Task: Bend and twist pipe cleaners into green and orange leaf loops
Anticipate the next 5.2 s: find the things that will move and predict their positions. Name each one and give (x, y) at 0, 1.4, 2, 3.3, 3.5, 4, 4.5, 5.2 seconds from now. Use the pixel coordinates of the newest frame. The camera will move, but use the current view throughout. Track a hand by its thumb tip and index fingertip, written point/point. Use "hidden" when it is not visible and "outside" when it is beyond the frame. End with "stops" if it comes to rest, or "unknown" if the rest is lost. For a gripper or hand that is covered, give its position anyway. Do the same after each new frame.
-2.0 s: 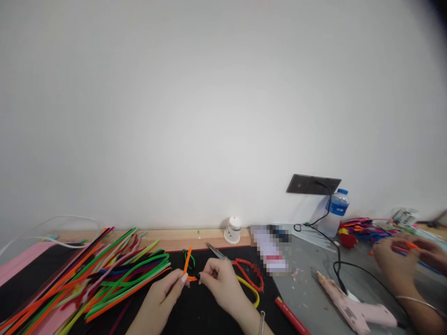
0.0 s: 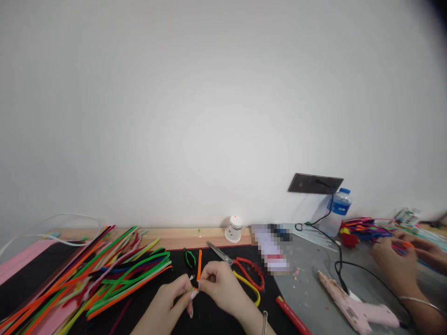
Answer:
green and orange pipe cleaner bundle: (198, 282) (186, 291) (193, 294) (180, 275) (182, 272) (185, 272) (188, 272) (191, 270)
left hand: (198, 287)/(191, 305) (191, 280)/(195, 277) (197, 286)/(192, 294) (183, 268)/(177, 281) (183, 267)/(178, 276) (186, 270)/(179, 289) (189, 270)/(184, 283) (190, 272)/(190, 277)
right hand: (203, 283)/(203, 288) (198, 280)/(199, 283) (203, 266)/(202, 267) (192, 294)/(195, 282) (195, 282)/(195, 281) (202, 267)/(206, 274) (201, 272)/(202, 275) (200, 267)/(203, 272)

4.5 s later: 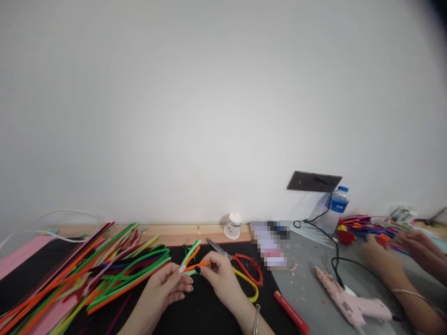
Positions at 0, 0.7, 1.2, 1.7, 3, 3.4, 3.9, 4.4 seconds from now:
left hand: (189, 266)/(184, 278) (190, 268)/(190, 272) (189, 268)/(185, 283) (192, 271)/(189, 277) (187, 272)/(179, 271) (185, 267)/(177, 265) (192, 278)/(187, 277) (190, 271)/(183, 269)
right hand: (200, 267)/(201, 271) (199, 263)/(202, 268) (202, 260)/(205, 260) (201, 262)/(205, 266) (201, 261)/(196, 266) (197, 279)/(197, 265) (198, 267)/(198, 263) (195, 268)/(198, 266)

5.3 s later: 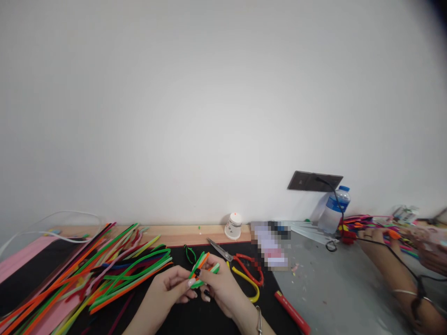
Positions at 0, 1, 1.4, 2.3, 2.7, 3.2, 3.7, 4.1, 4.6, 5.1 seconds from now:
left hand: (195, 280)/(193, 282) (190, 271)/(191, 277) (196, 276)/(192, 286) (194, 276)/(191, 289) (196, 276)/(187, 291) (198, 280)/(188, 294) (198, 278)/(187, 293) (195, 278)/(186, 291) (193, 275)/(185, 290) (192, 273)/(188, 285)
right hand: (196, 273)/(200, 271) (200, 264)/(203, 272) (198, 266)/(200, 274) (202, 263)/(206, 268) (203, 261)/(207, 267) (204, 260)/(205, 264) (208, 259)/(211, 264) (203, 260)/(206, 267) (207, 254)/(208, 264) (201, 263)/(204, 269)

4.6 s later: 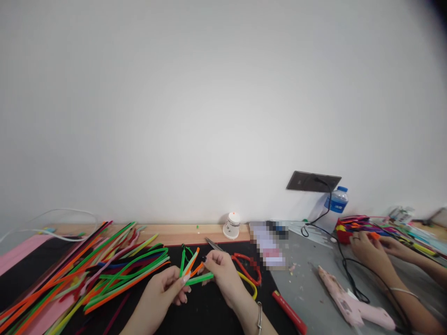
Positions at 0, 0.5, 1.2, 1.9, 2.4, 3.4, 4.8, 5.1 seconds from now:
green and orange pipe cleaner bundle: (192, 271) (190, 268) (189, 276) (191, 277) (189, 281) (189, 307) (187, 315) (187, 312)
left hand: (190, 275)/(182, 289) (189, 273)/(185, 284) (190, 274)/(190, 282) (193, 275)/(189, 289) (191, 275)/(194, 291) (197, 296)/(199, 314) unknown
right hand: (204, 253)/(205, 263) (198, 262)/(201, 268) (195, 268)/(199, 276) (195, 266)/(200, 271) (191, 270)/(195, 273) (188, 290)/(193, 287) (184, 309)/(188, 300) (190, 296)/(192, 292)

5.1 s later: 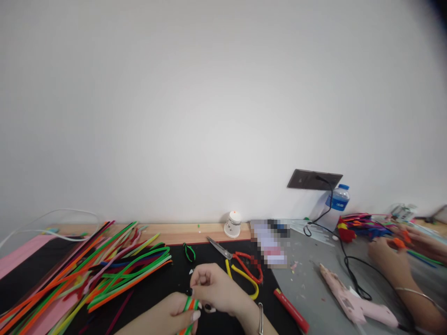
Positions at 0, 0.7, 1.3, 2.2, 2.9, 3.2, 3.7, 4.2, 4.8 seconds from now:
green and orange pipe cleaner bundle: (190, 311) (191, 289) (192, 286) (183, 295) (191, 285) (180, 300) (194, 279) (193, 281) (190, 285)
left hand: (202, 306)/(196, 331) (198, 281)/(196, 299) (182, 288)/(185, 297) (194, 279)/(188, 298) (185, 286)/(185, 300) (193, 282)/(186, 301) (191, 282)/(185, 303) (180, 287)/(188, 297) (189, 283)/(183, 304)
right hand: (192, 294)/(194, 290) (193, 274)/(199, 285) (198, 281)/(198, 289) (197, 274)/(202, 287) (198, 279)/(199, 285) (195, 275)/(201, 287) (200, 268)/(199, 280) (197, 277)/(197, 286) (196, 278)/(199, 287)

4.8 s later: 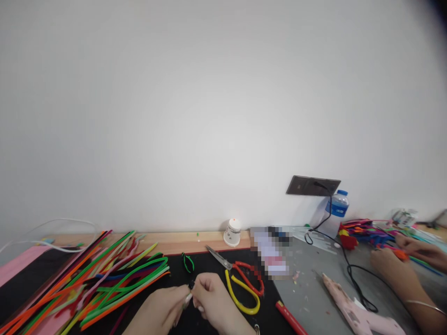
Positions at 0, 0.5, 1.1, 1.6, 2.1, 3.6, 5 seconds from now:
green and orange pipe cleaner bundle: (189, 298) (176, 315) (190, 297) (181, 314) (184, 298) (180, 289) (186, 292)
red and yellow handled scissors: (237, 273) (237, 273) (237, 273) (237, 273) (234, 271) (224, 287) (219, 294)
left hand: (187, 295)/(181, 319) (193, 290)/(187, 312) (188, 296)/(183, 317) (193, 290)/(189, 312) (194, 282)/(195, 289) (186, 275)/(182, 282) (191, 281)/(189, 291)
right hand: (195, 290)/(197, 299) (192, 284)/(198, 300) (195, 288)/(199, 301) (195, 282)/(199, 299) (254, 292)/(244, 273) (225, 304)/(233, 294) (219, 319)/(228, 299)

